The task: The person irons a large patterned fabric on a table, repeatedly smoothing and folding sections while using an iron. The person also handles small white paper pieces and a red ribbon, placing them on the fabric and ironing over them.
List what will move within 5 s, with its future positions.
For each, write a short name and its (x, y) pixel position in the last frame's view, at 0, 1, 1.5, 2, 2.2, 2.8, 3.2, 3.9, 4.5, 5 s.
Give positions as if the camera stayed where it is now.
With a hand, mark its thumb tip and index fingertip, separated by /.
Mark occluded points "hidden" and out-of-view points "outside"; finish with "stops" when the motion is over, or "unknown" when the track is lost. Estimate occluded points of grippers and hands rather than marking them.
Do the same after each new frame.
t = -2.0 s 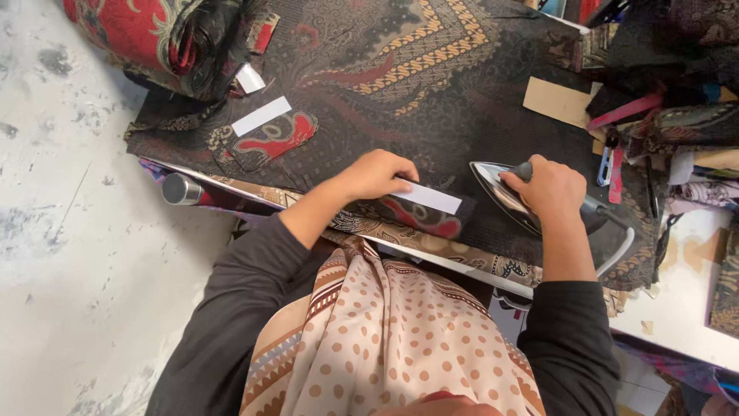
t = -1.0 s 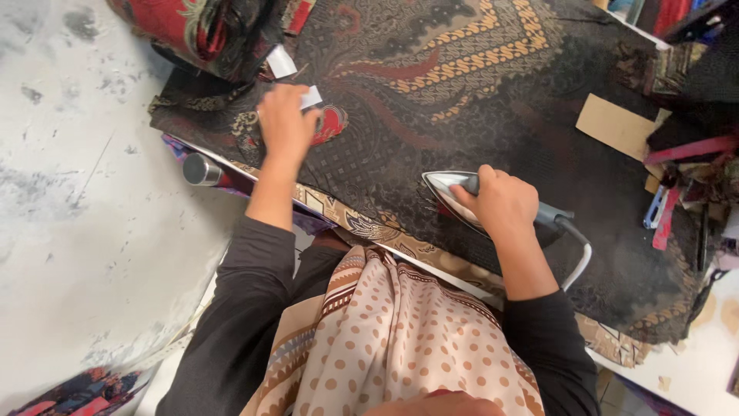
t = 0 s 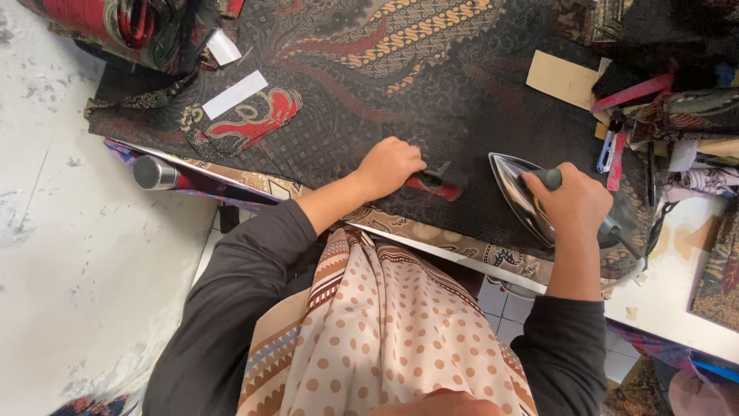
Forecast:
grey clothes iron: (545, 206) (430, 159) (567, 207) (464, 167) (413, 147) (504, 183) (568, 211) (399, 139) (518, 187) (518, 188)
batik piece with white strip: (242, 113) (234, 78) (429, 174) (396, 160) hidden hidden hidden hidden hidden hidden
batik piece with white strip: hidden hidden (242, 114) (242, 114) (240, 103) (398, 168) (432, 178) hidden hidden hidden
batik piece with white strip: hidden hidden hidden hidden hidden (246, 116) (246, 116) (247, 99) (406, 159) (432, 178)
left hand: (415, 170)/(422, 167) (221, 79)/(220, 66) (430, 158)/(429, 156) (360, 121)/(359, 115) (233, 97)/(211, 80) (377, 151)/(382, 142) (418, 163)/(423, 161) (241, 90)/(220, 76) (394, 145)/(396, 136) (417, 173)/(424, 167)
right hand: (525, 175)/(558, 182) (395, 148)/(424, 141) (545, 177)/(580, 187) (432, 162)/(462, 155) (382, 143)/(409, 131) (466, 166)/(497, 162) (546, 183)/(581, 191) (365, 136)/(391, 124) (492, 166)/(522, 165) (491, 174)/(523, 172)

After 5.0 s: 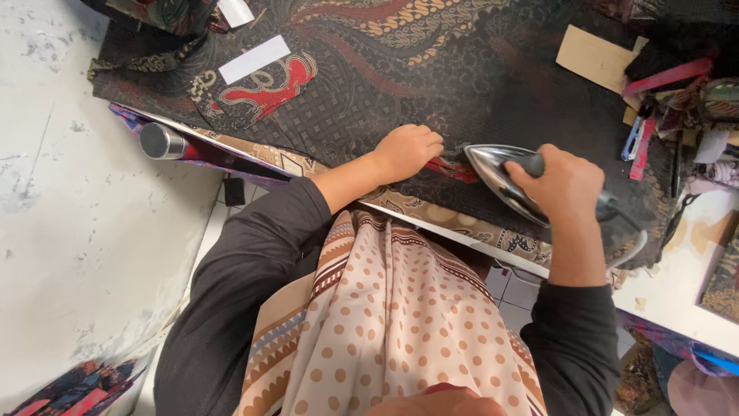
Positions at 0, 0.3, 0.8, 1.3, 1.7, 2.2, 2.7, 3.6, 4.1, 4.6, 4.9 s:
grey clothes iron: (531, 183) (447, 145) (461, 148) (568, 199) (507, 178) (422, 124) (547, 187) (540, 187) (439, 118) (500, 163) (571, 218)
batik piece with white strip: (260, 80) (260, 80) (263, 36) (452, 159) (434, 157) (436, 153) (437, 150) hidden hidden hidden hidden
batik piece with white strip: hidden hidden (268, 76) (268, 76) (268, 76) (261, 61) (323, 32) (459, 157) (436, 146) (416, 136) hidden
batik piece with white strip: hidden hidden hidden hidden hidden hidden (232, 74) (232, 74) (280, 44) (371, 86) (449, 166)
left hand: (430, 157)/(437, 152) (288, 60)/(278, 45) (258, 37)/(257, 26) (449, 140)/(448, 139) (432, 160)/(432, 148) (250, 51)/(239, 44) (310, 42)/(305, 33) (447, 157)/(454, 148) (264, 32)/(240, 5) (349, 79)/(352, 67) (444, 143)/(448, 141)
right hand: (506, 165)/(539, 166) (414, 133)/(445, 125) (433, 134)/(464, 128) (549, 172)/(581, 179) (475, 163)/(507, 164) (387, 116)/(416, 105) (524, 161)/(558, 167) (512, 169)/(545, 173) (404, 111)/(436, 101) (472, 149)/(503, 146) (547, 187)/(579, 191)

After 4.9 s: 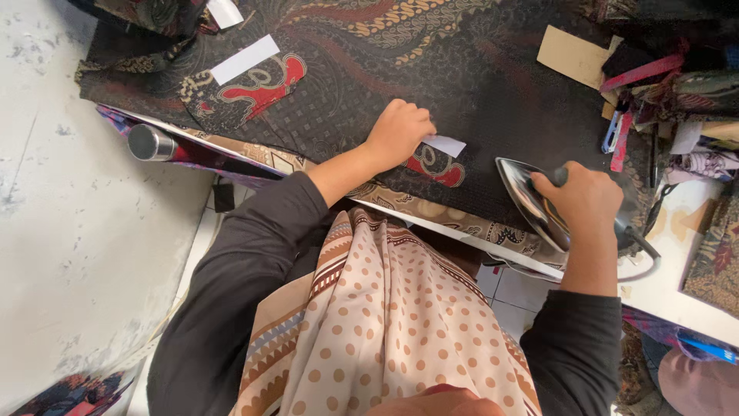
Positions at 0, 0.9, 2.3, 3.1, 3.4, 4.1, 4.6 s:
grey clothes iron: (557, 206) (442, 130) (637, 180) (630, 173) (649, 177) (653, 175) (554, 146)
batik piece with white strip: (434, 158) hidden (447, 66) (444, 26) stops
batik piece with white strip: (251, 80) (251, 80) (251, 80) (257, 66) (262, 22) (451, 122) (451, 127)
left hand: (428, 137)/(432, 135) (409, 59)/(416, 54) (437, 38)/(448, 28) (238, 53)/(223, 48) (243, 23)/(242, 18) (448, 103)/(448, 101) (439, 113)/(445, 110)
right hand: (531, 176)/(563, 179) (399, 121)/(425, 117) (680, 205)/(665, 196) (692, 195)/(674, 181) (698, 202)/(684, 190) (690, 203)/(676, 191) (530, 135)/(564, 128)

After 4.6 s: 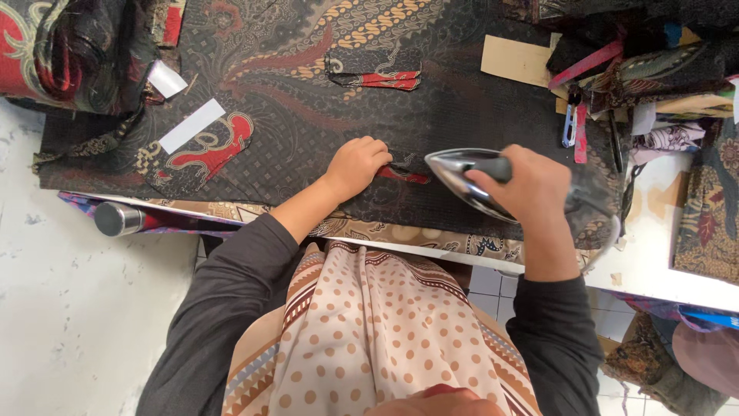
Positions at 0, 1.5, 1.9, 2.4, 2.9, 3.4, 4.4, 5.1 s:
grey clothes iron: (497, 183) (505, 193) (511, 192) (402, 162) (434, 180) (531, 186) (366, 154) (503, 207)
batik piece with white strip: (202, 144) (397, 176) (406, 181) hidden hidden hidden hidden hidden
batik piece with white strip: hidden (202, 159) (202, 159) (202, 159) (191, 145) (403, 184) hidden (386, 188)
batik piece with white strip: hidden hidden hidden hidden hidden (195, 171) (191, 147) (230, 143)
left hand: (383, 163)/(388, 159) (389, 156)/(389, 152) (386, 176)/(393, 169) (218, 133)/(203, 120) (185, 129)/(183, 116) (405, 162)/(401, 158) (191, 136)/(171, 123) (216, 143)/(216, 138)
right hand: (472, 175)/(503, 164) (472, 178)/(507, 175) (481, 174)/(512, 172) (368, 156)/(395, 144) (396, 173)/(427, 162) (504, 163)/(539, 159) (330, 154)/(355, 137) (472, 190)/(505, 182)

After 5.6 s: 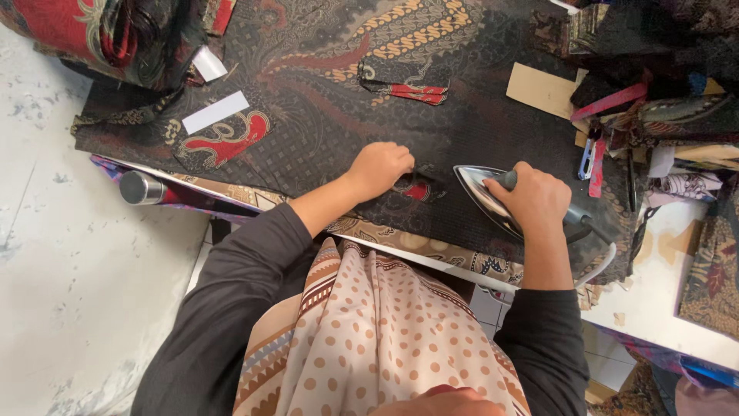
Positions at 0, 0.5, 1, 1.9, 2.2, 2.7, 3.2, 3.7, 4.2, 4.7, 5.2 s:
grey clothes iron: (514, 202) (490, 173) (408, 141) (529, 198) (528, 198) (526, 196) (409, 149) (448, 163) (508, 192) (511, 191) (499, 187)
batik piece with white strip: (413, 183) (416, 161) (412, 163) (405, 166) hidden hidden hidden hidden hidden hidden hidden
batik piece with white strip: (222, 131) (222, 131) (243, 111) (271, 78) (409, 162) (418, 176) (406, 172) (396, 169) (396, 169) hidden hidden
batik piece with white strip: hidden hidden hidden (252, 110) (252, 110) (252, 110) (252, 110) (241, 101) (255, 83) (411, 167) (411, 173)
left hand: (407, 171)/(405, 170) (413, 161)/(414, 149) (236, 101)/(219, 89) (260, 74)/(262, 68) (409, 143)/(409, 137) (400, 166)/(408, 160) (265, 102)/(252, 84) (241, 97)/(239, 89) (247, 82)/(242, 79) (409, 151)/(410, 150) (404, 170)/(410, 161)
right hand: (485, 182)/(518, 182) (457, 162)/(487, 156) (373, 135)/(399, 122) (500, 176)/(532, 179) (501, 176)/(532, 179) (498, 175)/(527, 173) (374, 145)/(400, 132) (415, 153)/(445, 144) (479, 171)/(510, 170) (482, 172)/(515, 171) (473, 172)/(503, 168)

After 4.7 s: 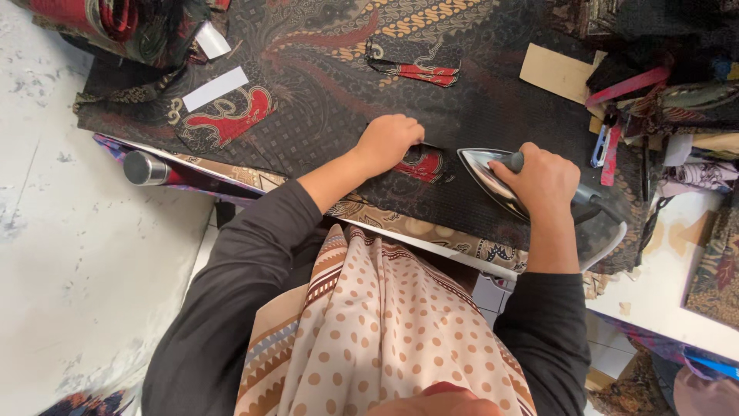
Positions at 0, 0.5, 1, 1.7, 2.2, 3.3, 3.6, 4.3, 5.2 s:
grey clothes iron: (522, 185) (509, 181) (390, 136) (531, 186) (546, 187) (389, 157) (431, 166) (535, 193) (415, 138)
batik piece with white strip: (418, 159) (417, 165) (410, 162) (401, 159) hidden hidden hidden hidden hidden
batik piece with white strip: (224, 109) (224, 109) (204, 98) (217, 69) (430, 153) (345, 194) (345, 194) hidden hidden
batik piece with white strip: hidden hidden hidden (234, 111) (234, 111) (220, 124) (208, 98) (422, 180) hidden
batik piece with white strip: hidden hidden hidden hidden hidden hidden (229, 122) (229, 122) (235, 101)
left hand: (416, 141)/(417, 140) (411, 161)/(416, 152) (222, 94)/(203, 81) (199, 65)/(197, 54) (427, 139)/(423, 134) (227, 114)/(209, 107) (216, 100)/(201, 90) (413, 171)/(417, 167) (236, 95)/(215, 79)
right hand: (492, 164)/(526, 163) (483, 165)/(514, 161) (355, 134)/(381, 117) (502, 160)/(535, 158) (522, 163)/(554, 165) (353, 149)/(384, 135) (394, 156)/(427, 144) (512, 167)/(544, 172) (383, 135)/(412, 121)

